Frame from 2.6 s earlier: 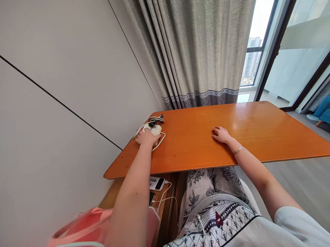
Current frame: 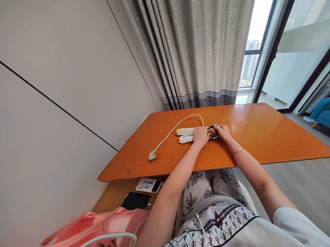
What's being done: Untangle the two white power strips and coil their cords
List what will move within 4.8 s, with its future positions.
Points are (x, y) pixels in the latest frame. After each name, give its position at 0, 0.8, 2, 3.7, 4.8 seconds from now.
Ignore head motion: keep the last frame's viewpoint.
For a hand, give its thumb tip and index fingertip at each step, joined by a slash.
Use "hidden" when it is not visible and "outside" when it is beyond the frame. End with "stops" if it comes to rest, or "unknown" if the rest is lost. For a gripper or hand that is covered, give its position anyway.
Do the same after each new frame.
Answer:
cream power strip with black cord: (187, 131) (185, 130) (188, 126) (188, 127) (181, 125)
white power strip with white cord: (187, 139) (185, 139) (190, 134) (186, 134) (180, 134)
left hand: (208, 132)/(209, 129) (201, 130)/(202, 129) (209, 138)/(214, 128) (204, 130)/(206, 132) (188, 124)/(191, 128)
right hand: (213, 125)/(214, 130) (214, 122)/(215, 126) (213, 124)/(213, 121) unknown

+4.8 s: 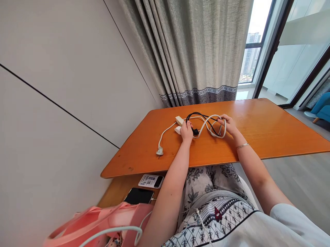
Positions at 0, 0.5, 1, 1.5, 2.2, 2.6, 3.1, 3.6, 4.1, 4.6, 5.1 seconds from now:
cream power strip with black cord: (181, 121) (178, 122) (179, 122) (187, 123) (197, 126) (200, 127) (201, 131) (203, 142) (195, 135) (195, 143) (199, 157)
white power strip with white cord: (179, 130) (185, 133) (186, 134) (192, 130) stops
left hand: (187, 121)/(190, 124) (166, 123)/(173, 125) (180, 118)/(186, 121) (200, 120)/(203, 124) (189, 92)/(191, 102) (199, 89)/(197, 103) (198, 87)/(196, 103) (206, 117)/(204, 124) (175, 98)/(178, 113) (196, 114)/(201, 119) (202, 122)/(206, 128)
right hand: (217, 120)/(217, 121) (221, 118)/(220, 118) (221, 137)/(212, 125) (213, 135)/(206, 125) (237, 108)/(234, 110) (234, 110)/(237, 109) (218, 99)/(211, 104) (230, 86)/(220, 90) (209, 122)/(206, 118) (205, 131)/(204, 132) (207, 141)/(209, 131)

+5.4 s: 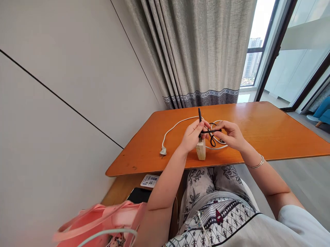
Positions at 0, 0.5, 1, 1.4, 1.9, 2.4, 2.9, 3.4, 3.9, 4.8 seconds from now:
cream power strip with black cord: (201, 150) (205, 162) (202, 160) (206, 158) (195, 144) (200, 149) (199, 148) (202, 156) stops
left hand: (206, 121)/(208, 128) (197, 115)/(200, 134) (201, 118)/(198, 133) (201, 118)/(200, 128) (150, 107)/(158, 123) (164, 112)/(170, 125) (168, 112)/(176, 130) (194, 121)/(195, 136) (196, 119)/(195, 138) (200, 122)/(202, 130)
right hand: (213, 133)/(213, 133) (206, 120)/(203, 116) (210, 123)/(204, 118) (212, 120)/(208, 123) (213, 132)/(212, 134) (234, 95)/(231, 102) (203, 141)/(206, 142) (198, 145)/(201, 143) (205, 130)/(200, 118) (207, 123)/(201, 119)

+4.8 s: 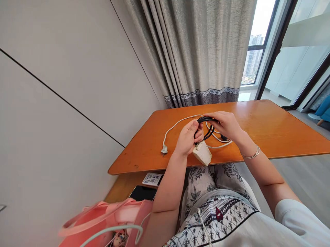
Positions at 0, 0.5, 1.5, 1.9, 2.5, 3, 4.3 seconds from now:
cream power strip with black cord: (203, 153) (204, 155) (194, 144) (202, 149) (204, 158) (201, 159) (213, 159)
left hand: (200, 120)/(202, 129) (201, 119)/(198, 133) (155, 114)/(168, 128) (183, 116)/(188, 130) (208, 126)/(207, 136) (203, 123)/(205, 134) (179, 116)/(187, 129)
right hand: (207, 122)/(202, 118) (210, 124)/(209, 127) (216, 133)/(211, 125) (213, 135)/(209, 133) (207, 132)/(207, 136) (215, 140)/(221, 137) (211, 134)/(210, 125)

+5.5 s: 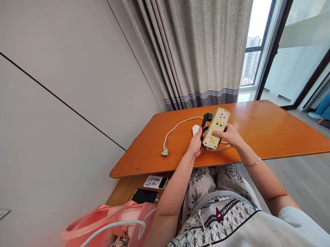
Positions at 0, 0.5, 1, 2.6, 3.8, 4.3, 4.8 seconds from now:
cream power strip with black cord: (217, 128) (221, 125) (220, 128) (225, 124) hidden (244, 109) (244, 110)
left hand: (202, 125)/(205, 135) (212, 129)/(212, 126) (213, 131)/(212, 128) (215, 136)/(214, 129) (214, 140)/(216, 137) (215, 141)/(218, 139) (216, 142)/(219, 142)
right hand: (212, 133)/(212, 128) (215, 127)/(218, 124) (218, 128)/(219, 126) (225, 122)/(225, 119) unknown

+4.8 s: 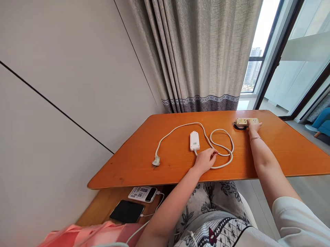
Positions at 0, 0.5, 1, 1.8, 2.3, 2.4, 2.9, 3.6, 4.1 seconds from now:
white power strip with white cord: (194, 141) (194, 141) (194, 141) (201, 159) (197, 156) (193, 154) (196, 168) (205, 173) (213, 201)
left hand: (215, 155)/(218, 154) (215, 154)/(218, 153) (213, 154)/(216, 156) (194, 150)/(197, 160) (170, 136)/(176, 141) (175, 138)/(181, 141) (210, 155)/(213, 155) (212, 155)/(214, 168) (204, 147)/(203, 160)

